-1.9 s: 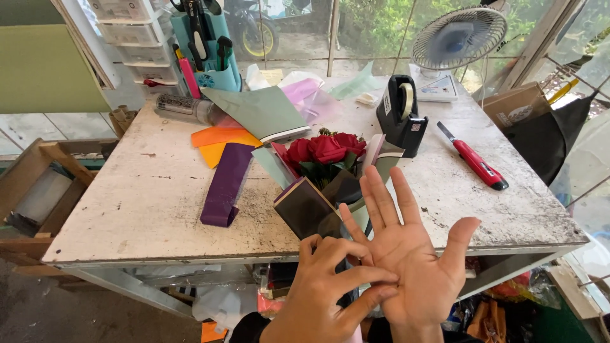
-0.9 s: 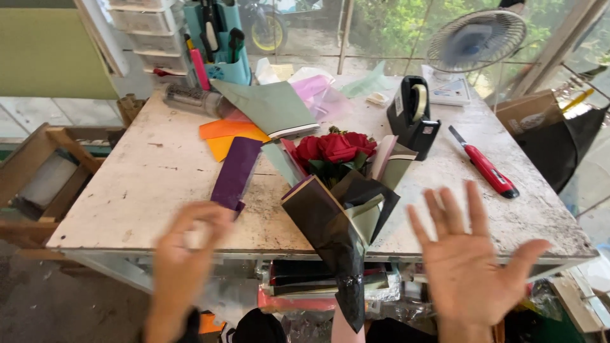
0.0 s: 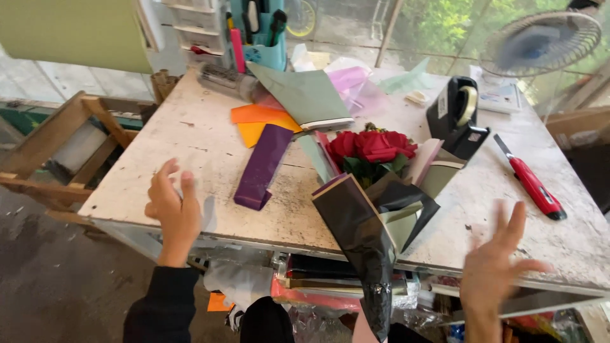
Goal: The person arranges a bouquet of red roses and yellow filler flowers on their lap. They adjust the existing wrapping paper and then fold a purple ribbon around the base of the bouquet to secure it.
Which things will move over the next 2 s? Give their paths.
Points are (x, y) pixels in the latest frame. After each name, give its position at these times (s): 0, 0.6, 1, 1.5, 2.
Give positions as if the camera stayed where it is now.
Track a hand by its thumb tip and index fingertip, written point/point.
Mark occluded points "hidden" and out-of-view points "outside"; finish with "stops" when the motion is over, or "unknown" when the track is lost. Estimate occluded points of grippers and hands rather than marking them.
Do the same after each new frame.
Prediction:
left hand: (186, 177)/(178, 161) (169, 192)/(152, 171) (201, 198)/(182, 172) (444, 308)/(395, 242) (415, 276)/(355, 222)
right hand: (542, 268)/(526, 201) (471, 242)/(528, 211) (471, 241)/(539, 218) (596, 273)/(492, 200) outside/(544, 211)

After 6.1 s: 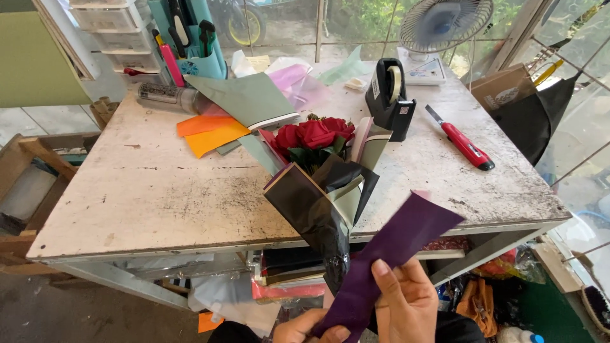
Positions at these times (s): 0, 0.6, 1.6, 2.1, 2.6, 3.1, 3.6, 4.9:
purple wrapping paper strip: (386, 259) (389, 239) (371, 277) (363, 287) (365, 274) (358, 270) (349, 250) (398, 222)
right hand: (378, 265)/(385, 243) (356, 259)/(355, 267) (419, 234)/(416, 192) (383, 261)/(384, 252) (380, 213)/(368, 213) (370, 210)/(366, 208) (479, 241)/(489, 174) (367, 274)/(369, 277)

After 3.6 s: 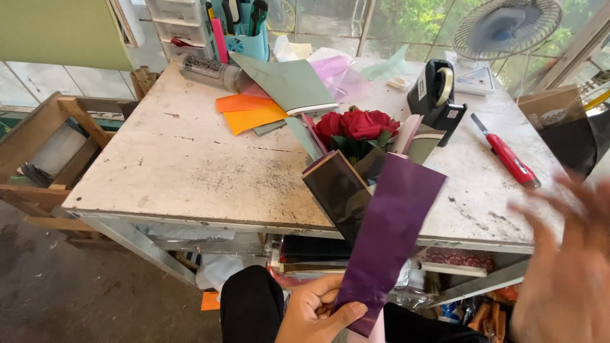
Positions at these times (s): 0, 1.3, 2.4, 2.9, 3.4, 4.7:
purple wrapping paper strip: (388, 243) (443, 223) (405, 225) (410, 218) (404, 220) (401, 219)
left hand: (366, 303)/(367, 278) (379, 272)/(374, 268) (374, 272)/(371, 268) (380, 265)/(356, 240) (370, 261)/(351, 243) (361, 260)/(363, 257)
right hand: (568, 246)/(579, 177) (398, 273)/(398, 276) (392, 265)/(387, 271) (395, 262)/(390, 262) (392, 267)/(389, 271) (389, 260)/(389, 265)

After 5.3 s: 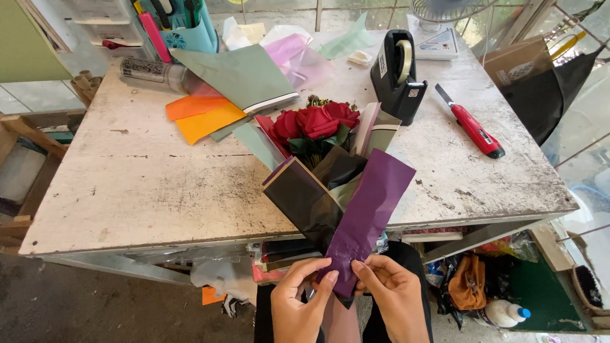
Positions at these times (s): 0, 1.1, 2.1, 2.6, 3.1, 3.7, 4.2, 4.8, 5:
purple wrapping paper strip: (368, 219) (364, 219) (387, 208) (390, 208) (390, 207) (384, 207) (382, 208) (386, 208) (379, 211)
wrapped bouquet of red roses: (320, 164) (320, 164) (331, 171) (334, 169) (332, 170) (328, 170) stops
left hand: (334, 270)/(333, 261) (335, 270)/(333, 262) (373, 261)/(371, 254) (365, 264)/(352, 247) (363, 265)/(342, 246) (363, 264)/(342, 248) (362, 264)/(342, 248) (392, 174)/(400, 158) (412, 163)/(396, 145)
right hand: (356, 263)/(357, 268) (354, 265)/(353, 263) (374, 254)/(382, 239) (374, 255)/(382, 236) (367, 258)/(379, 236) stops

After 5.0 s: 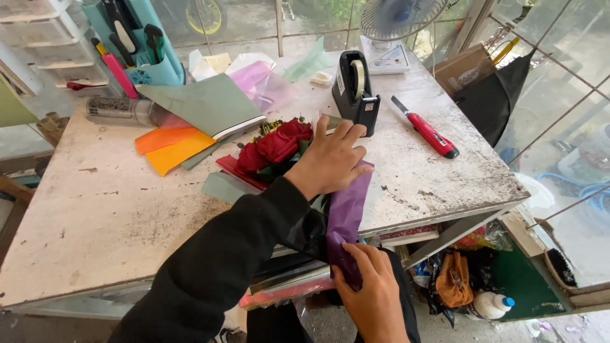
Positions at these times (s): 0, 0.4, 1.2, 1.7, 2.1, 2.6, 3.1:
purple wrapping paper strip: (345, 219) (341, 219) (345, 213) (340, 214) (340, 217) (339, 211) (350, 189)
left hand: (370, 170)/(354, 155) (354, 161)/(345, 151) (327, 272)/(352, 235) (332, 268)/(347, 237) (332, 260)/(342, 237) (341, 259)/(340, 233) (362, 220)/(353, 197)
right hand: (336, 269)/(345, 243) (337, 268)/(345, 244) (337, 270)/(346, 246) (337, 272)/(345, 247) (338, 274)/(350, 248) (346, 268)/(355, 243) (374, 227)/(376, 202)

